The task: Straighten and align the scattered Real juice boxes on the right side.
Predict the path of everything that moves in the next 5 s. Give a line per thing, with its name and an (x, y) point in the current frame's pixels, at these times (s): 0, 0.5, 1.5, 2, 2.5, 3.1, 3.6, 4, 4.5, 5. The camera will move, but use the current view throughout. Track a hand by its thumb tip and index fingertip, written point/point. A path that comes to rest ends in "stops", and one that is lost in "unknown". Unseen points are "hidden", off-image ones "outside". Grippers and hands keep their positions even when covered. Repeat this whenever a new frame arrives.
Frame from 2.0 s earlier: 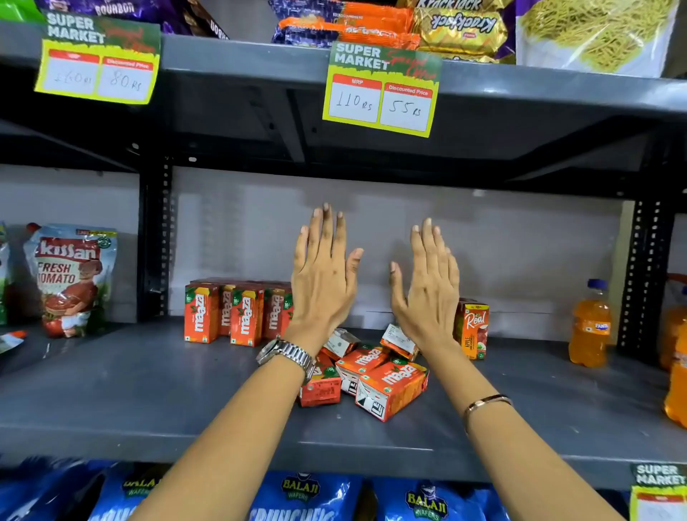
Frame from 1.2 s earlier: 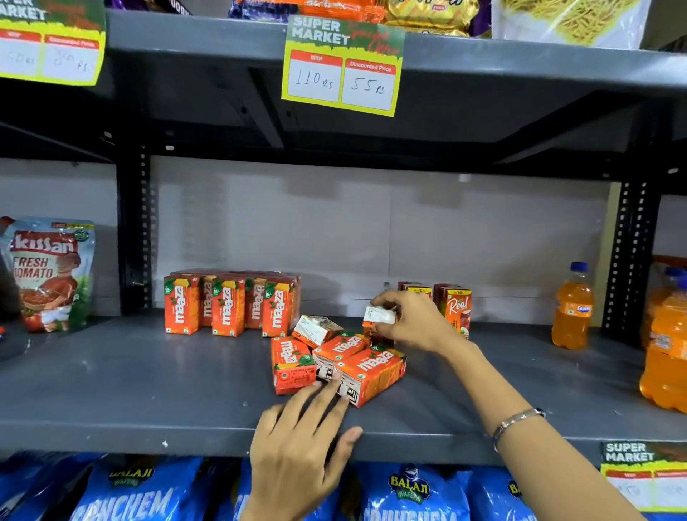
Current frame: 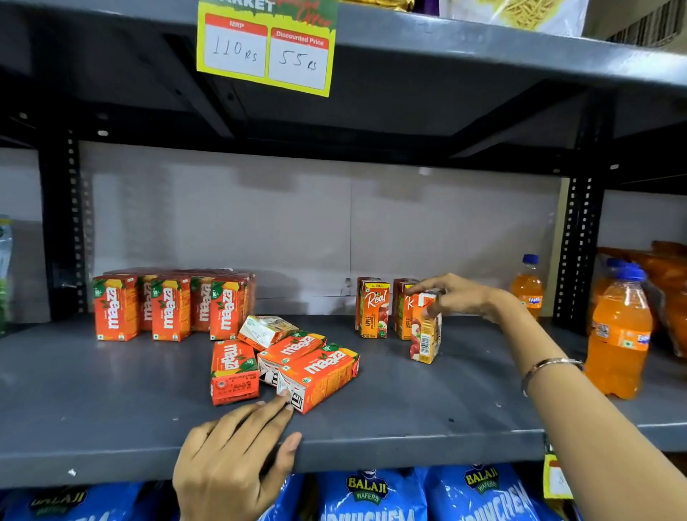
Real apple juice box: (267, 332) (267, 332) (267, 332) (267, 332) (267, 332) (267, 332) (267, 332) (264, 332) (269, 314) (364, 315)
right hand: (426, 313)/(407, 293) (401, 303)/(419, 285) (429, 297)/(418, 288) (432, 298)/(427, 286) (431, 304)/(429, 287) (417, 295)/(420, 270) (279, 328)/(264, 300) (279, 340)/(242, 317) (270, 325)/(258, 299) (353, 284)/(375, 272)

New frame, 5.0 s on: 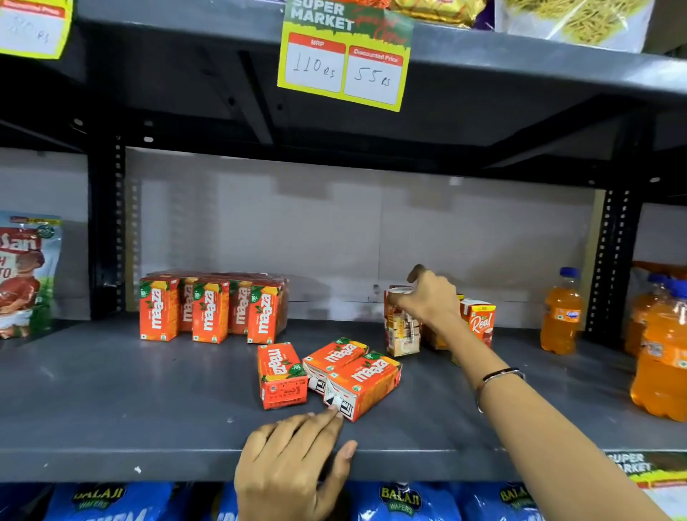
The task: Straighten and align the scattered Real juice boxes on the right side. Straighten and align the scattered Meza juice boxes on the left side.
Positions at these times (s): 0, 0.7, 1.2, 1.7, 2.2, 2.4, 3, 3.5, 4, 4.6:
Real apple juice box: (403, 323) (413, 328) (420, 333) (422, 335) (420, 334) (421, 333) (422, 333) (422, 327) stops
left hand: (351, 434)/(341, 416) (348, 434)/(339, 416) (349, 433)/(338, 415) (350, 434)/(340, 417) (348, 432)/(339, 415) (349, 433)/(338, 415) (349, 433)/(338, 416) (349, 433)/(337, 414) (265, 451)/(262, 406) (242, 452)/(241, 417)
right hand: (392, 292)/(412, 281) (418, 305)/(406, 292) (406, 303)/(415, 291) (419, 313)/(411, 297) (425, 309)/(412, 290) (421, 309)/(417, 291) (422, 312)/(416, 294) (403, 302)/(399, 277) (269, 328)/(289, 320) (234, 373)/(269, 341)

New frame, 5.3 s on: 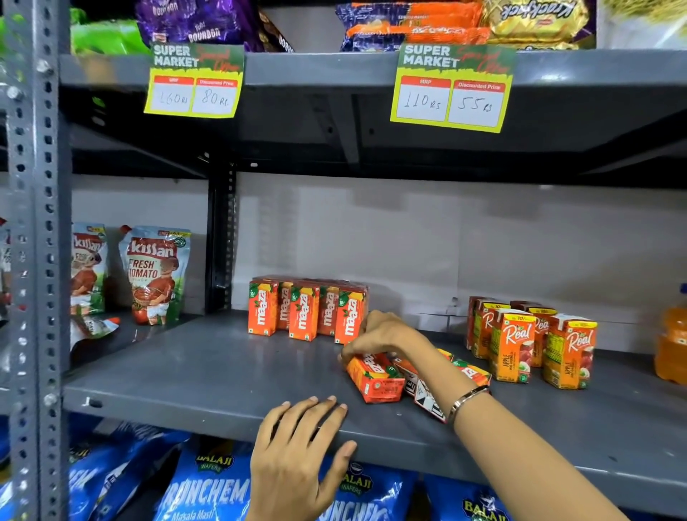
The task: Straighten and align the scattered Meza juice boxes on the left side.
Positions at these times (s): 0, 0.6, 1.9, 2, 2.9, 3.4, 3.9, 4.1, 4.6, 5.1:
orange Maaza juice box: (375, 376) (321, 329) (243, 325) (244, 326) (248, 324) stops
orange Maaza juice box: (411, 372) (411, 372) (411, 372) (411, 372) (411, 372) (411, 372) (411, 372) (411, 372) (407, 369) (430, 343)
left hand: (348, 434)/(342, 407) (261, 396)/(260, 365) (225, 404)/(232, 382) (225, 403)/(232, 382) (226, 401)/(231, 385) (224, 401)/(230, 382) (275, 414)/(279, 377) (332, 426)/(336, 386) (355, 427)/(356, 398) (355, 427)/(355, 403)
right hand: (338, 361)/(358, 343) (344, 323)/(318, 299) (243, 303)/(245, 287) (247, 308)/(244, 284) (248, 306)/(245, 290) (253, 312)/(252, 276) (337, 306)/(327, 285) (397, 339)/(389, 319) (385, 379)/(383, 352) (418, 330)/(401, 336)

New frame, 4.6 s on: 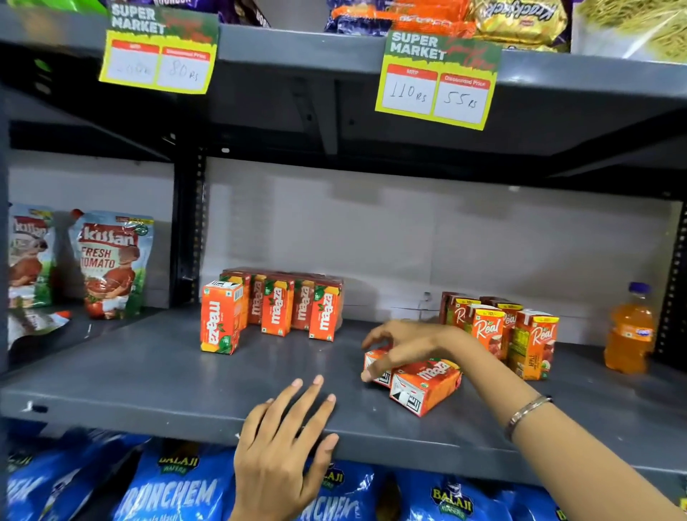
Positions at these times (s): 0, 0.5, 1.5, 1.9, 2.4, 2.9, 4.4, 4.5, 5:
orange Maaza juice box: (383, 364) (408, 338) (349, 312) (266, 318) (263, 318) (263, 320) (273, 320) stops
orange Maaza juice box: (426, 385) (426, 385) (426, 385) (426, 385) (426, 385) (426, 385) (426, 385) (426, 385) (422, 364)
left hand: (331, 424)/(331, 395) (331, 425)/(330, 400) (261, 415)/(268, 380) (251, 412)/(257, 378) (250, 415)/(257, 386) (248, 414)/(255, 385) (336, 427)/(337, 377) (342, 423)/(344, 377) (319, 418)/(322, 380)
right hand: (361, 375)/(359, 348) (394, 325)/(377, 331) (354, 294)/(340, 276) (270, 308)/(262, 284) (274, 299)/(253, 285) (270, 302)/(256, 287) (396, 360)/(370, 334) (419, 378)/(387, 350) (430, 379)/(392, 355)

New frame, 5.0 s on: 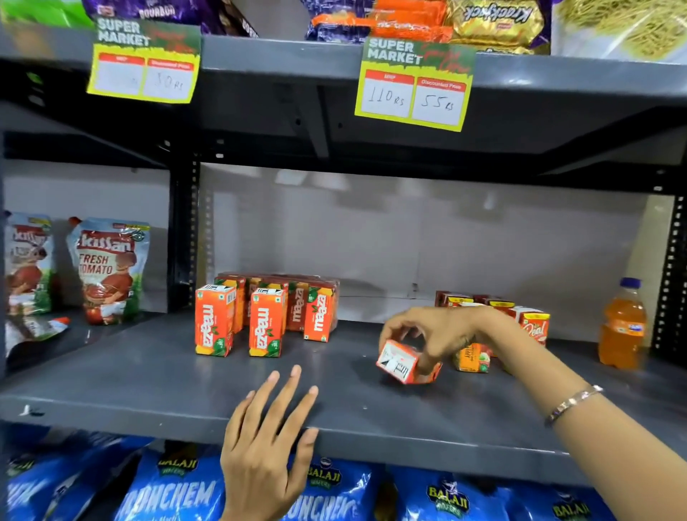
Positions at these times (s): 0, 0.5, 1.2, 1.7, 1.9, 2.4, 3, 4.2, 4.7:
orange Maaza juice box: (215, 320) (215, 320) (215, 320) (215, 320) (215, 320) (215, 320) (215, 320) (215, 321) (232, 319)
orange Maaza juice box: (409, 362) (421, 341) (410, 339) (325, 322) (324, 323) (321, 324) (323, 325) (324, 325) (305, 325)
left hand: (309, 416)/(312, 379) (302, 419)/(307, 385) (302, 419)/(308, 388) (304, 422)/(311, 391) (306, 425)/(312, 395) (306, 424)/(314, 397) (305, 425)/(313, 395) (227, 353)/(217, 311) (242, 340)/(239, 302)
right hand: (420, 377)/(382, 354) (443, 332)/(418, 315) (408, 317)/(393, 303) (324, 304)/(315, 287) (322, 305)/(311, 292) (313, 298)/(311, 294) (300, 306)/(304, 299) (319, 351)/(324, 326) (293, 347)/(301, 328)

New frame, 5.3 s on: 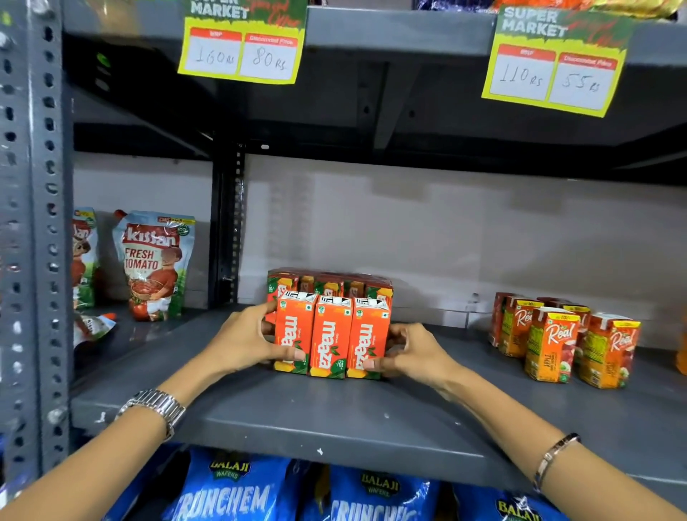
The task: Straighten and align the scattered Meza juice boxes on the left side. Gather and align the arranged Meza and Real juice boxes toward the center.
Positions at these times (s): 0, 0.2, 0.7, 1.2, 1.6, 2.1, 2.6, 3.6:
Real apple juice box: (606, 350) (606, 350) (606, 350) (606, 350) (606, 350) (606, 350) (602, 351) (663, 387)
Real apple juice box: (552, 345) (552, 345) (552, 345) (552, 345) (552, 345) (552, 345) (553, 346) (617, 382)
orange Maaza juice box: (294, 333) (290, 342) stops
orange Maaza juice box: (332, 336) (331, 345) (330, 349) stops
orange Maaza juice box: (369, 338) (371, 347) (373, 353) stops
left hand: (310, 363)/(303, 315) (306, 374)/(300, 321) (303, 378)/(298, 325) (309, 382)/(295, 330) (285, 342)/(237, 264) (550, 349)/(513, 303) (564, 364)/(526, 327) (627, 403)/(585, 353)
right hand: (362, 367)/(366, 341) (362, 375)/(369, 348) (364, 384)/(370, 355) (363, 386)/(370, 352) (393, 394)/(403, 346) (677, 335)/(672, 323) (604, 369)/(601, 348) (676, 408)/(659, 377)

